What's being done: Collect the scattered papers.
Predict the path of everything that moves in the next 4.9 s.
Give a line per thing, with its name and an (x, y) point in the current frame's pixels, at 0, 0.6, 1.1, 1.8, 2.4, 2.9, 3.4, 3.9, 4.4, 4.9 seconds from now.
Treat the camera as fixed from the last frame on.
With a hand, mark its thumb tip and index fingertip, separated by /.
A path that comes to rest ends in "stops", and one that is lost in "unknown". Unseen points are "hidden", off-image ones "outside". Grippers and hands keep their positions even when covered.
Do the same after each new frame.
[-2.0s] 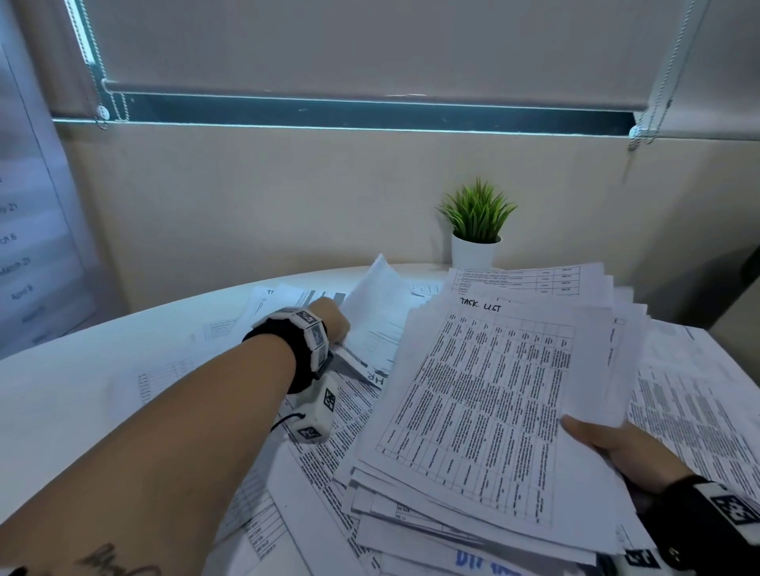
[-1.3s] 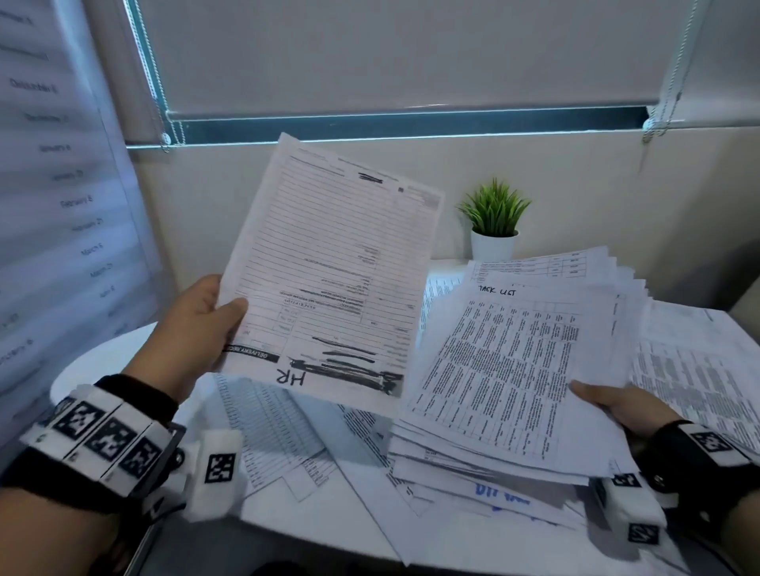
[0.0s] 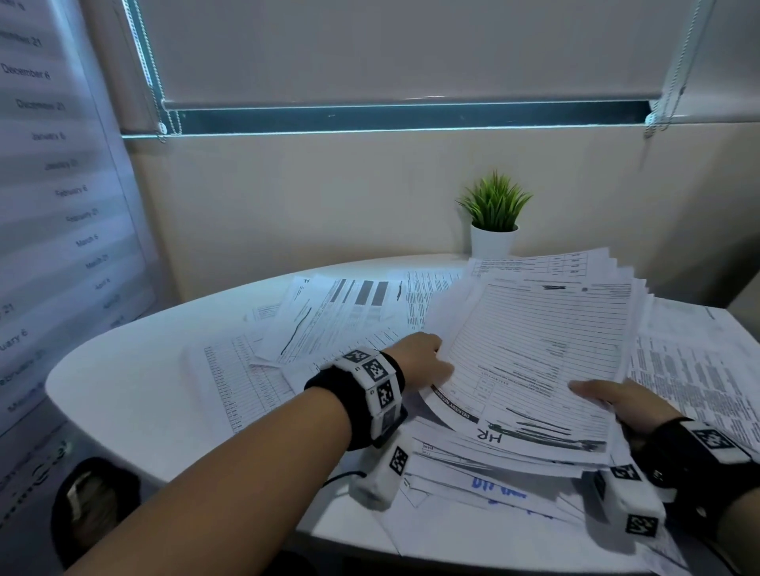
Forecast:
form marked HR: (534, 371) (528, 365) (527, 367) (524, 366) (539, 418) (544, 440) hidden hidden hidden hidden
forms with dark bars: (338, 318) (349, 305) (342, 300) (342, 151) (508, 316) (519, 333) (539, 349) (532, 354) (528, 352) (525, 347)
bunch of sheets with printed tables: (243, 380) (243, 380) (243, 380) (243, 380) (243, 380) (243, 380) (243, 380) (272, 389) (289, 353) (317, 294)
left hand: (445, 364)/(439, 366) (315, 342)/(292, 328) (287, 312)/(286, 318) (292, 206)/(294, 204) (428, 324)/(422, 321) (456, 365)/(432, 323) (453, 349)/(419, 321) (235, 364)/(189, 355) (257, 338)/(239, 341) (265, 285)/(263, 287)
right hand: (568, 387)/(577, 401) (562, 392)/(561, 392) (568, 391)/(566, 393) (556, 376)/(567, 396) (561, 385)/(557, 391) (566, 378)/(564, 387) (555, 372)/(556, 373) (549, 377)/(555, 379) stops

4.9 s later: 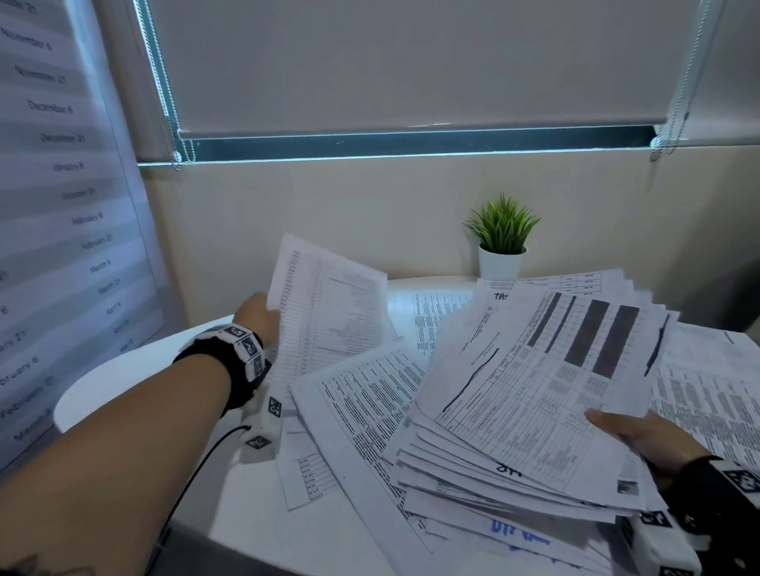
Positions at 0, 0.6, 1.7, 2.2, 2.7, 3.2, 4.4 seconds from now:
thick stack of papers: (534, 401) (534, 404) (538, 402) (538, 399) (528, 429) (529, 399) (448, 375)
forms with dark bars: (546, 386) (548, 388) (548, 384) (547, 383) (547, 418) (635, 350) hidden
bunch of sheets with printed tables: (327, 321) (364, 338) (344, 352) (322, 257) (488, 219) (530, 389) (455, 352)
sheets with dense text columns: (710, 404) (710, 404) (710, 404) (710, 404) (710, 404) (710, 404) (672, 426)
left hand: (274, 310)/(272, 312) (330, 364)/(320, 345) (315, 384)/(295, 355) (277, 246)/(286, 205) (408, 227)/(378, 176) (467, 371)/(451, 353) (395, 362)/(405, 355)
right hand: (566, 409)/(569, 412) (589, 404)/(585, 394) (571, 403)/(580, 404) (568, 406)/(575, 420) (572, 412)/(579, 421) (579, 430)/(590, 438) (661, 417)/(726, 416)

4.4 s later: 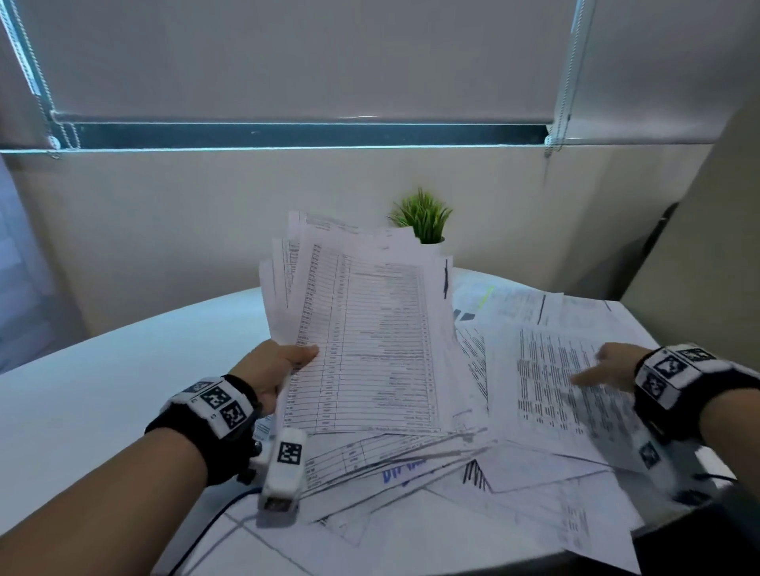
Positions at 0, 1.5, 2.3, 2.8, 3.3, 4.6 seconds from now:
thick stack of papers: (368, 362) (355, 378) (359, 380) (363, 381) (361, 394) (366, 384)
bunch of sheets with printed tables: (366, 338) (354, 360) (358, 359) (360, 361) hidden hidden
sheets with dense text columns: (558, 386) (497, 364) (512, 369) (540, 172) (369, 329) (370, 354)
sheets with dense text columns: hidden hidden hidden (538, 404) hidden (520, 409)
left hand: (315, 355)/(326, 348) (313, 378)/(317, 377) (312, 378)/(320, 376) (312, 378)/(316, 375) (288, 376)/(298, 375) (313, 389)/(323, 375)
right hand: (549, 380)/(599, 373) (534, 370)/(555, 363) (551, 370)/(570, 357) (596, 154)/(593, 160) (415, 326)/(422, 327) (543, 379)/(579, 370)

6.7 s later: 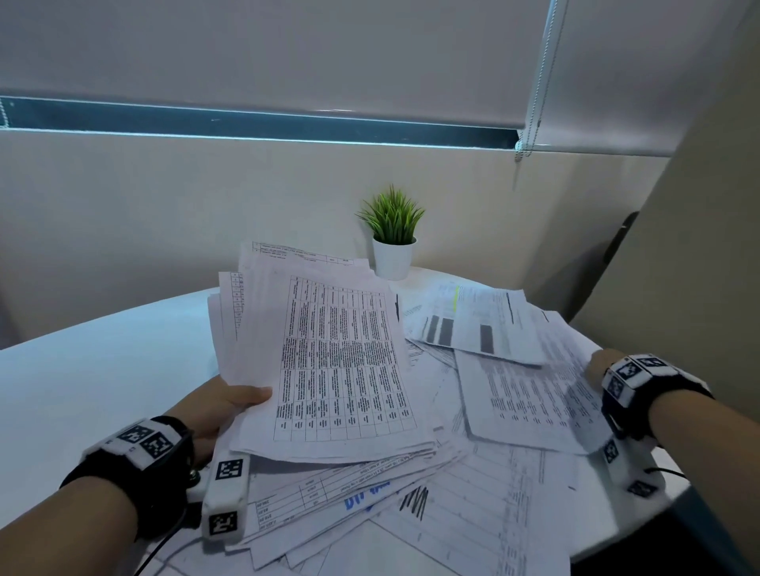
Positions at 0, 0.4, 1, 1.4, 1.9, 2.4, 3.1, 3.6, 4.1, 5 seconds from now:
sheets with dense text columns: hidden (522, 377) (612, 278) (469, 208) (335, 361) (330, 364) (334, 364) (333, 366) (334, 366) hidden
form with yellow highlight and dark bars: (475, 323) (475, 323) (475, 323) (475, 323) (475, 323) (475, 323) (478, 356) (475, 365) (511, 358) (319, 345)
left hand: (275, 399)/(288, 382) (275, 398)/(287, 381) (270, 400)/(279, 383) (269, 398)/(282, 383) (276, 397)/(283, 391) (255, 349)/(282, 360) (273, 397)/(284, 377) (271, 399)/(282, 380) (270, 400)/(281, 380) (284, 394)/(286, 378)

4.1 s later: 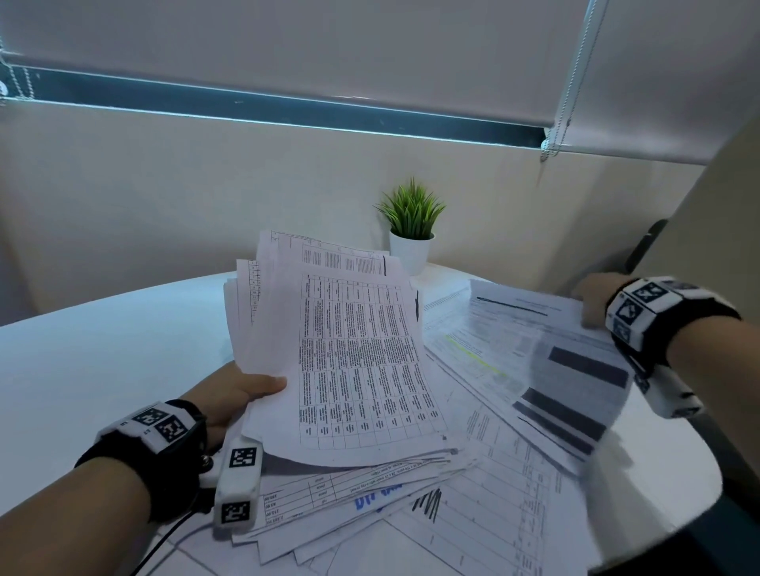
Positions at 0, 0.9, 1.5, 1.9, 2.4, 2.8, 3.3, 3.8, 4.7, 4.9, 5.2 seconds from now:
form with yellow highlight and dark bars: (534, 362) (333, 336) (309, 351) (344, 341) (351, 334) (339, 340) hidden hidden hidden hidden hidden
single sheet with a printed list table: hidden (478, 320) (478, 320) (473, 322) (466, 316) (446, 199) (333, 355) (335, 356) (339, 352) stops
form with black scribble: (499, 493) (499, 493) (499, 493) (499, 493) (499, 493) (499, 493) (499, 493) (499, 493) (497, 471) (518, 431) (519, 438)
left hand: (283, 388)/(295, 370) (298, 384)/(300, 368) (269, 333)/(287, 343) (298, 385)/(305, 358) (299, 381)/(301, 357) (290, 377)/(301, 359) (289, 373)/(302, 363) (257, 328)/(289, 338) (278, 379)/(289, 360) stops
right hand: (580, 314)/(584, 304) (425, 359)/(431, 359) (400, 366)/(409, 352) (464, 348)/(474, 344) (494, 324)/(491, 327) (467, 272)/(446, 257) (388, 397)/(380, 390) (384, 376)/(414, 344) (557, 416)/(563, 393) (563, 360)/(582, 353) (553, 384)/(571, 383)

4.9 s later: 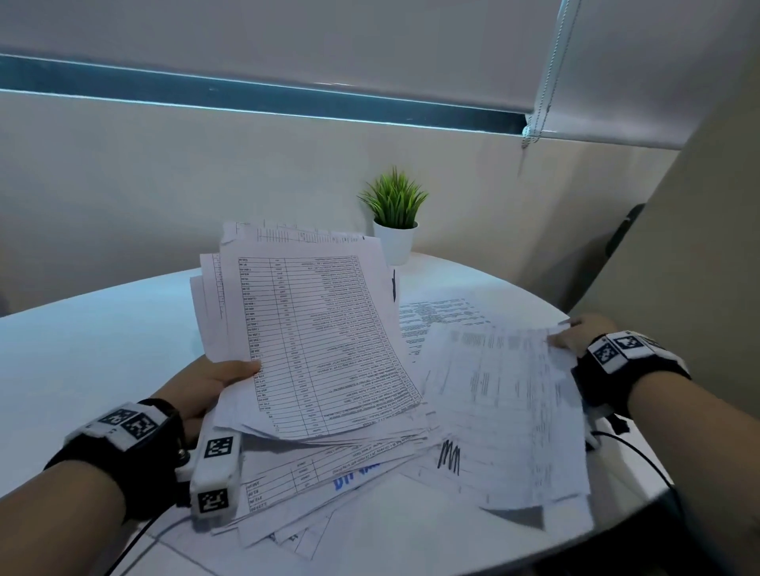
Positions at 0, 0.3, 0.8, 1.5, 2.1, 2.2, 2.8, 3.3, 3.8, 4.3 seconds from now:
thick stack of papers: (315, 366) (316, 366) (318, 366) (320, 364) (322, 369) (324, 380) (307, 366) (311, 364) stops
single sheet with a printed list table: (321, 341) (321, 341) (322, 342) (321, 340) (323, 357) (319, 386) hidden hidden hidden hidden
form with black scribble: (499, 413) (499, 420) (512, 392) (571, 277) (418, 182) (352, 241) (294, 338) (298, 343) (307, 344) (309, 345)
text sheet with handwritten heading: hidden hidden hidden (456, 396) (456, 396) (456, 396) (456, 396) (456, 396) (463, 381) (548, 323)
left hand: (263, 369)/(272, 349) (263, 370)/(270, 349) (261, 371)/(270, 354) (263, 370)/(274, 352) (266, 370)/(277, 355) (264, 368)/(275, 356) (246, 331)/(271, 345) (254, 370)/(269, 356) stops
right hand: (543, 343)/(561, 336) (533, 367)/(551, 366) (539, 315)/(550, 314) (618, 209)/(622, 217) (495, 179)/(500, 193) (418, 248)/(426, 254) (365, 318)/(373, 330) (438, 319)/(450, 331) (486, 351)/(508, 362) (600, 304)/(609, 311)

